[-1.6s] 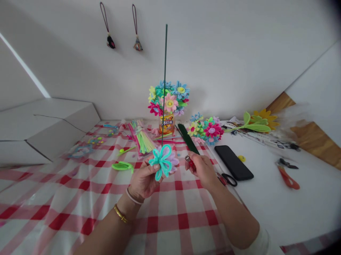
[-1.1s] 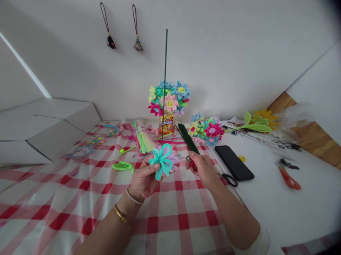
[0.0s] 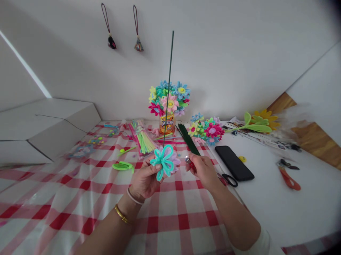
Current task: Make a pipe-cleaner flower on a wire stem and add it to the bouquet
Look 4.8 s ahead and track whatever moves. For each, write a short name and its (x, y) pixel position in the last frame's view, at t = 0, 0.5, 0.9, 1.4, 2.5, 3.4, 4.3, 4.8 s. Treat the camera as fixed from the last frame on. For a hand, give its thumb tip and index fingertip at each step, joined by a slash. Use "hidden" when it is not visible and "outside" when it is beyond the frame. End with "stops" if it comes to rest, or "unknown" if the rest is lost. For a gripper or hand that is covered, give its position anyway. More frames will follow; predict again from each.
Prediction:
lilac and teal pipe-cleaner flower head: (165, 161) (165, 161) (159, 158) (165, 161) (169, 157) (170, 159) (166, 156) (161, 153)
dark green wire stem: (169, 89) (169, 89) (150, 85) (163, 86) (209, 121) (211, 124) (199, 119) (182, 99)
red lighter: (188, 161) (188, 162) hidden hidden hidden hidden (183, 169) (183, 169)
small clear glue stick: (180, 157) (180, 157) (181, 159) (182, 160) (181, 165) (181, 167) (179, 166) (194, 170)
left hand: (162, 166)/(161, 158) (163, 165)/(163, 159) (157, 162)/(158, 154) (162, 166)/(164, 157) (173, 165)/(170, 160) (171, 166)/(170, 163) (169, 162)/(166, 159) (162, 158)/(159, 155)
right hand: (190, 153)/(188, 169) (189, 153)/(187, 170) (185, 161)/(192, 171) (179, 166)/(178, 158) (185, 170)/(180, 163) (182, 168)/(179, 167) (186, 174)/(181, 165) (188, 165)/(186, 165)

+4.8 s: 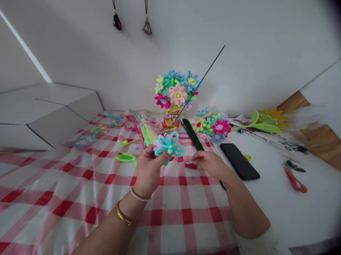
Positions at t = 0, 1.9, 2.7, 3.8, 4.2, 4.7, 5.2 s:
lilac and teal pipe-cleaner flower head: (169, 146) (175, 152) (172, 150) (173, 148) (171, 148) (169, 146) (166, 142)
dark green wire stem: (196, 89) hidden hidden (236, 182) (229, 189) (225, 190) (220, 184)
left hand: (170, 151)/(166, 148) (178, 157)/(174, 152) (174, 156)/(170, 155) (176, 157)/(178, 150) (173, 155)/(177, 153) (170, 156)/(175, 153) (171, 153)/(157, 129)

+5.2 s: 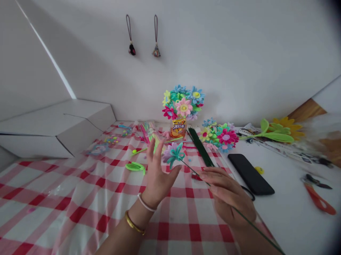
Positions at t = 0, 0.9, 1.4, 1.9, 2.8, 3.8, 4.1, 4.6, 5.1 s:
lilac and teal pipe-cleaner flower head: (174, 154) (155, 142) (157, 128) (166, 118) (169, 119) (151, 131) (152, 139) stops
dark green wire stem: (226, 198) (177, 191) (189, 200) (196, 193) (195, 182) (176, 185) (180, 195) (174, 188) (174, 189)
left hand: (178, 164)/(165, 142) (158, 149)/(162, 148) (164, 138)/(167, 137) (174, 128)/(174, 128) (177, 128)/(174, 133) (159, 139)/(158, 143) (158, 145)/(157, 146) stops
right hand: (212, 192)/(211, 193) (182, 199)/(171, 197) (183, 184)/(176, 175) (187, 174)/(182, 174) (189, 173)/(185, 175) (177, 188)/(174, 197) (173, 187)/(171, 194) (170, 186)/(174, 191) (170, 190)/(173, 194)

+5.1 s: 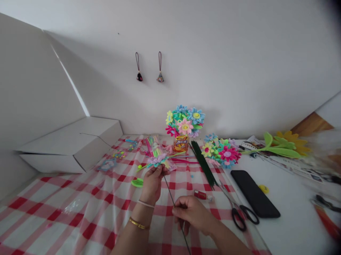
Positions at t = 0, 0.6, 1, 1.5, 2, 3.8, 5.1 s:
lilac and teal pipe-cleaner flower head: (159, 160) (158, 158) (157, 159) (156, 159) (155, 161) (160, 163) (169, 165)
dark green wire stem: (176, 211) (175, 213) (175, 215) (175, 217) (176, 218) (177, 219) (196, 223)
lime green pipe-cleaner leaves: (137, 183) (137, 183) (137, 183) (137, 183) (137, 183) hidden (192, 173)
left hand: (163, 165)/(163, 166) (161, 164)/(163, 164) (161, 165)/(162, 166) (161, 166)/(160, 168) (161, 165)/(161, 166) (164, 171)/(166, 174) (174, 171)/(175, 170)
right hand: (172, 211)/(175, 215) (172, 215)/(176, 218) (171, 217)/(176, 221) (172, 221)/(175, 227) (171, 216)/(176, 220) unknown

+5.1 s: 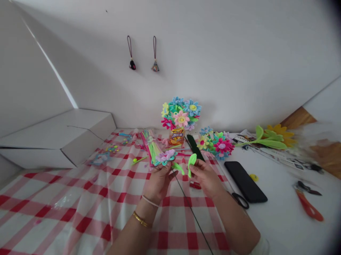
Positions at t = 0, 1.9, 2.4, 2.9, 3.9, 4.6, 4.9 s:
lilac and teal pipe-cleaner flower head: (165, 157) (147, 155) (154, 159) (163, 158) (166, 155) stops
dark green wire stem: (192, 211) (184, 203) (186, 199) (179, 202) (173, 206) (169, 209) (169, 211)
lime green pipe-cleaner leaves: (188, 165) (183, 180) stops
long lime green pipe cleaner: hidden hidden hidden hidden (194, 140) (192, 161) (193, 158)
left hand: (171, 163)/(171, 162) (154, 159)/(155, 161) (160, 161)/(160, 162) (167, 163)/(168, 164) (169, 162)/(170, 163) (167, 163)/(169, 162) (169, 164)/(172, 164)
right hand: (191, 165)/(191, 165) (171, 152)/(168, 152) (171, 150)/(167, 148) unknown

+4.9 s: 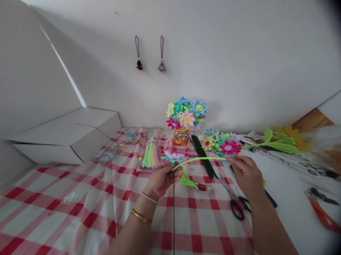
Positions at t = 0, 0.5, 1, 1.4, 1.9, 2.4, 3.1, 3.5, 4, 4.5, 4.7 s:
lilac and teal pipe-cleaner flower head: (174, 156) (176, 157) (175, 157) (176, 158) (182, 162) (186, 165) (193, 167) (202, 172) (185, 157) (208, 173) (200, 165)
dark green wire stem: (174, 211) (168, 212) (169, 212) (169, 212) (173, 215) (176, 217) (173, 220) (173, 223) (168, 216) (165, 229) (163, 227)
long lime green pipe cleaner: (199, 159) (195, 164) (202, 162) (204, 162) (207, 171) (208, 173) (212, 173) (196, 149) (205, 176) (191, 150) (188, 164)
left hand: (174, 164)/(177, 164) (176, 166)/(179, 166) (175, 164)/(178, 164) (178, 166)/(178, 167) (183, 170)/(182, 172) (188, 174)/(186, 177) (192, 178)/(191, 187) (197, 184)/(197, 194) (184, 168)/(185, 175) (197, 181)/(195, 193) (192, 178)/(193, 186)
right hand: (233, 162)/(226, 157) (229, 165)/(222, 161) (234, 164)/(227, 159) (223, 166)/(221, 158) (205, 172)/(200, 168) (203, 172)/(201, 169) (201, 174)/(198, 173) (188, 157)/(186, 160) (200, 175)/(200, 182) (184, 161)/(186, 166) (187, 158)/(189, 164)

